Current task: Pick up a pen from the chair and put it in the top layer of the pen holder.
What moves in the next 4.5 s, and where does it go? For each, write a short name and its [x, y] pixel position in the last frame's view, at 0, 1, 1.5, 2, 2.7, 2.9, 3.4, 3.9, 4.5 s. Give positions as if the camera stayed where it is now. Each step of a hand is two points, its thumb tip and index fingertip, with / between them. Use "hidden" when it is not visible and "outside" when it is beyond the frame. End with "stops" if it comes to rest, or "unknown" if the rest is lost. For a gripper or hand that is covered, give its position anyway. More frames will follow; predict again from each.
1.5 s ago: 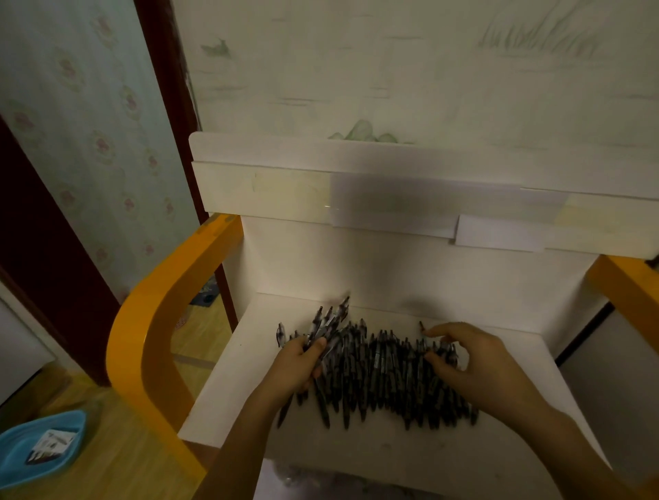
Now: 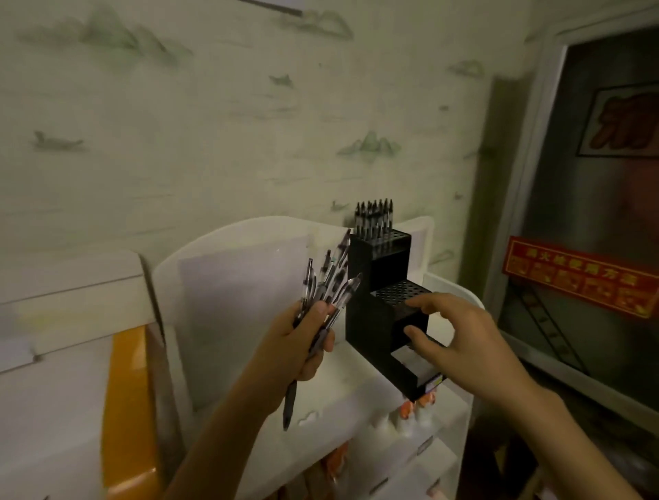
bunch of black pens: [319, 304] [372, 233] [363, 230] [362, 228] [379, 226] [381, 228] [377, 230] [373, 228] [370, 222]
black click pen: hidden [383, 235] [404, 199] [386, 216] hidden hidden hidden hidden hidden
black click pen: hidden hidden hidden hidden [387, 222] [388, 225] [391, 222] [407, 197] [395, 218]
left hand: [324, 306]/[332, 322] [379, 233]/[379, 242] [372, 231]/[369, 243] [369, 231]/[369, 240] [384, 231]/[388, 240] [385, 233]/[391, 240] [385, 234]/[383, 246] [379, 232]/[382, 238] [378, 226]/[379, 232]
right hand: [406, 330]/[404, 300] [387, 227]/[384, 233] [406, 191]/[406, 191] [383, 210]/[385, 207] [393, 216]/[385, 217] [395, 219]/[384, 223] [399, 218]/[389, 216] [411, 187]/[413, 182] [393, 210]/[395, 207]

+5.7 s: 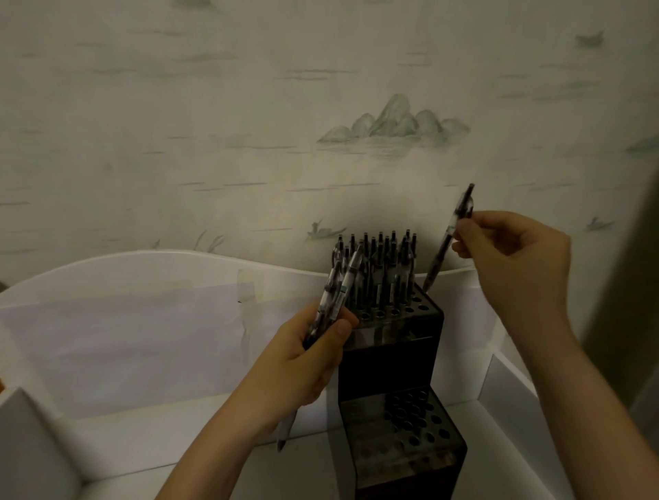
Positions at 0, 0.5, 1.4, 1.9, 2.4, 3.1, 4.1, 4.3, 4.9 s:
bunch of black pens: [325, 311] [325, 311] [328, 320] [294, 325] [288, 329] [302, 353] [286, 349] [285, 348] [296, 343]
black click pen: [449, 237] [430, 252] [419, 261] hidden hidden hidden hidden hidden hidden
black click pen: [345, 289] [343, 287] [349, 296] [371, 254] [351, 286] hidden hidden hidden hidden
black click pen: hidden hidden hidden [298, 311] [294, 313] [317, 323] [378, 257] [376, 257] [371, 290]
black click pen: hidden hidden hidden hidden hidden hidden [276, 387] [275, 386] [288, 378]
left hand: [344, 321]/[355, 324] [341, 321]/[351, 324] [346, 330]/[353, 334] [313, 329]/[320, 344] [311, 336]/[316, 346] [330, 348]/[338, 359] [316, 336]/[326, 344] [315, 334]/[324, 344] [327, 336]/[329, 335]
right hand: [461, 223]/[463, 217] [438, 233]/[438, 227] [363, 288]/[356, 277] [386, 236]/[385, 230] [351, 271]/[354, 266] [328, 312]/[325, 303] [393, 236]/[390, 227] [384, 236]/[382, 227] [367, 280]/[377, 271]

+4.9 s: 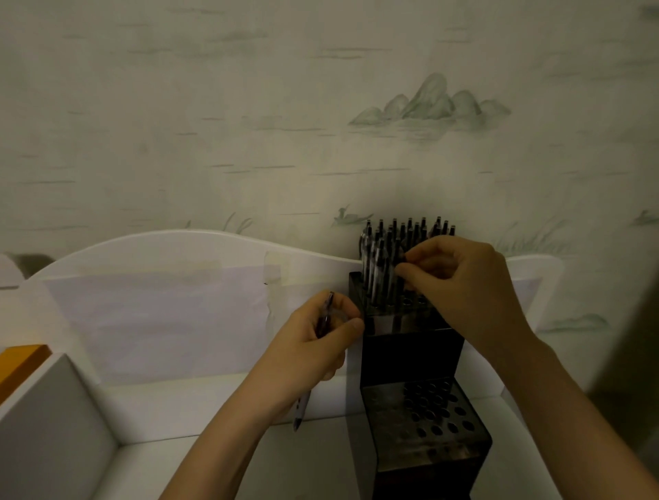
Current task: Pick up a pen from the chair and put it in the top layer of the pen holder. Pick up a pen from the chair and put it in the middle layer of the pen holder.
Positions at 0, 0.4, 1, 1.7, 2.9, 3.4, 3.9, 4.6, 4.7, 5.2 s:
bunch of black pens: [322, 325] [346, 332] hidden hidden hidden hidden hidden hidden hidden hidden
black click pen: [314, 359] [338, 361] [409, 276] [421, 273] hidden hidden hidden hidden hidden hidden
left hand: [354, 320]/[355, 319] [383, 335]/[374, 324] [376, 339]/[381, 316] [368, 344]/[376, 304] [368, 430]/[351, 367] outside unknown
right hand: [396, 266]/[406, 258] [364, 319]/[365, 315] [439, 255]/[438, 245] [426, 241]/[427, 239] [387, 428]/[371, 371] outside unknown

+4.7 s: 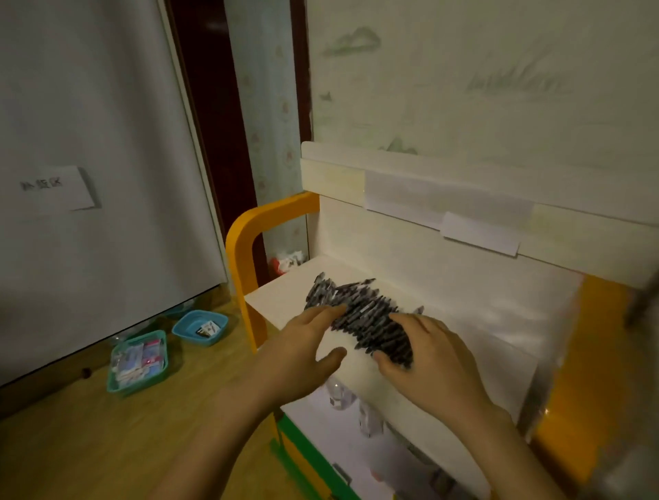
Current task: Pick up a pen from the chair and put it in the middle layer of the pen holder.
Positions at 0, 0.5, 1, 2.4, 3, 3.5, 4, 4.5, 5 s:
bunch of black pens: hidden hidden hidden [348, 292] [340, 286] [336, 275] [348, 267] [414, 249] outside
left hand: [349, 336]/[348, 289] [355, 292]/[356, 271] [359, 296]/[348, 284] [352, 300]/[347, 294] [346, 288]/[341, 282] [346, 276]/[344, 270] [358, 271]/[357, 267] [419, 258]/[416, 253] outside
right hand: [375, 346]/[386, 311] [377, 292]/[395, 274] [377, 285]/[396, 274] [374, 288]/[390, 281] [372, 282]/[388, 276] [368, 277]/[385, 270] [373, 279]/[392, 272] [426, 276]/[458, 263] outside

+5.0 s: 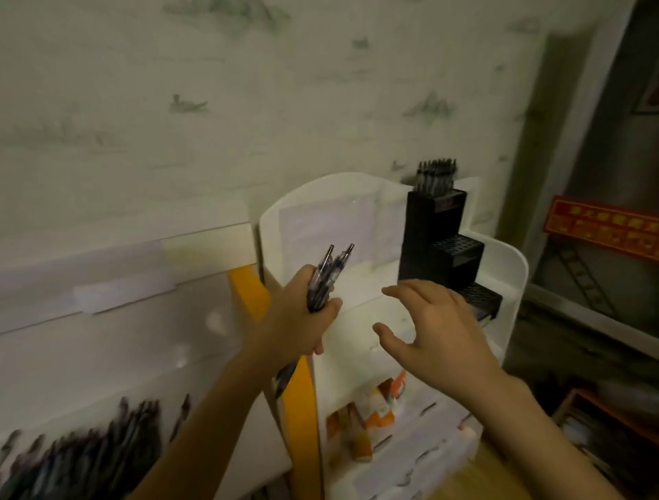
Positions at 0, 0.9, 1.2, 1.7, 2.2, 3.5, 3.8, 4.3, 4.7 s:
bunch of black pens: [320, 289] [457, 216] [461, 202] [458, 195] [445, 196] [443, 195] stops
black click pen: hidden hidden [471, 195] [469, 186] [475, 156] hidden hidden hidden hidden
black click pen: hidden hidden hidden hidden hidden [443, 187] [445, 186] [457, 176] [474, 154]
left hand: [347, 296]/[336, 291] [466, 221]/[462, 216] [469, 211]/[468, 203] [467, 200]/[464, 195] [453, 200]/[450, 199] [451, 198]/[449, 197] [448, 200]/[445, 199] stops
right hand: [385, 323]/[392, 288] [481, 234]/[479, 219] [482, 193]/[479, 189] [481, 178]/[470, 176] [478, 147]/[478, 143] [461, 179]/[452, 181] [453, 181]/[452, 179] [462, 172]/[462, 169] [480, 145]/[482, 140]

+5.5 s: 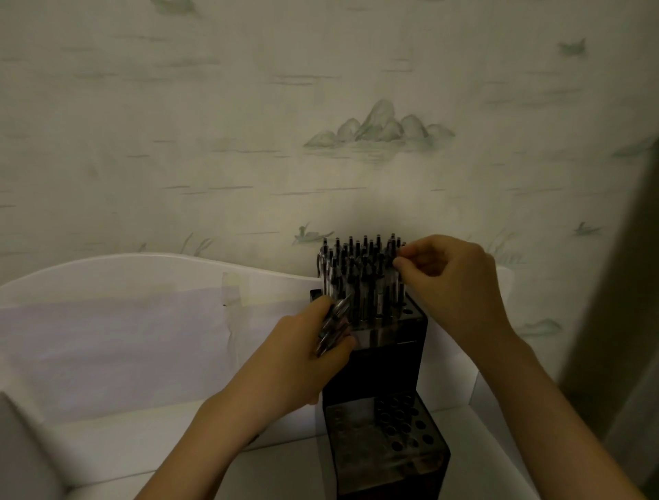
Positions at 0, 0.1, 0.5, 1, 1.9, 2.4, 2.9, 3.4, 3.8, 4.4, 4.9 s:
bunch of black pens: [332, 328] [333, 326] [339, 325] [343, 328] [352, 324] [339, 327] [331, 327] [335, 320] [336, 336] [320, 363] [298, 374]
black click pen: hidden hidden hidden hidden [363, 310] [431, 274] [426, 263] [410, 283] stops
black click pen: hidden hidden hidden hidden hidden hidden hidden hidden hidden [329, 359] [356, 341]
left hand: [353, 334]/[338, 337] [354, 333]/[339, 336] [360, 334]/[346, 336] [363, 336]/[352, 331] [378, 336]/[362, 333] [367, 328]/[344, 344] [356, 328]/[338, 345] [361, 325]/[341, 338] [357, 347]/[347, 343] [326, 378]/[333, 358] [305, 379]/[312, 385]
right hand: [399, 257]/[399, 252] [399, 261]/[400, 256] [406, 271]/[409, 262] [361, 325]/[357, 314] [388, 295]/[381, 294] [465, 234]/[462, 232] [432, 226]/[439, 223] [412, 265]/[417, 252] [358, 340]/[355, 332] [331, 373]/[323, 364] [380, 323]/[380, 318]

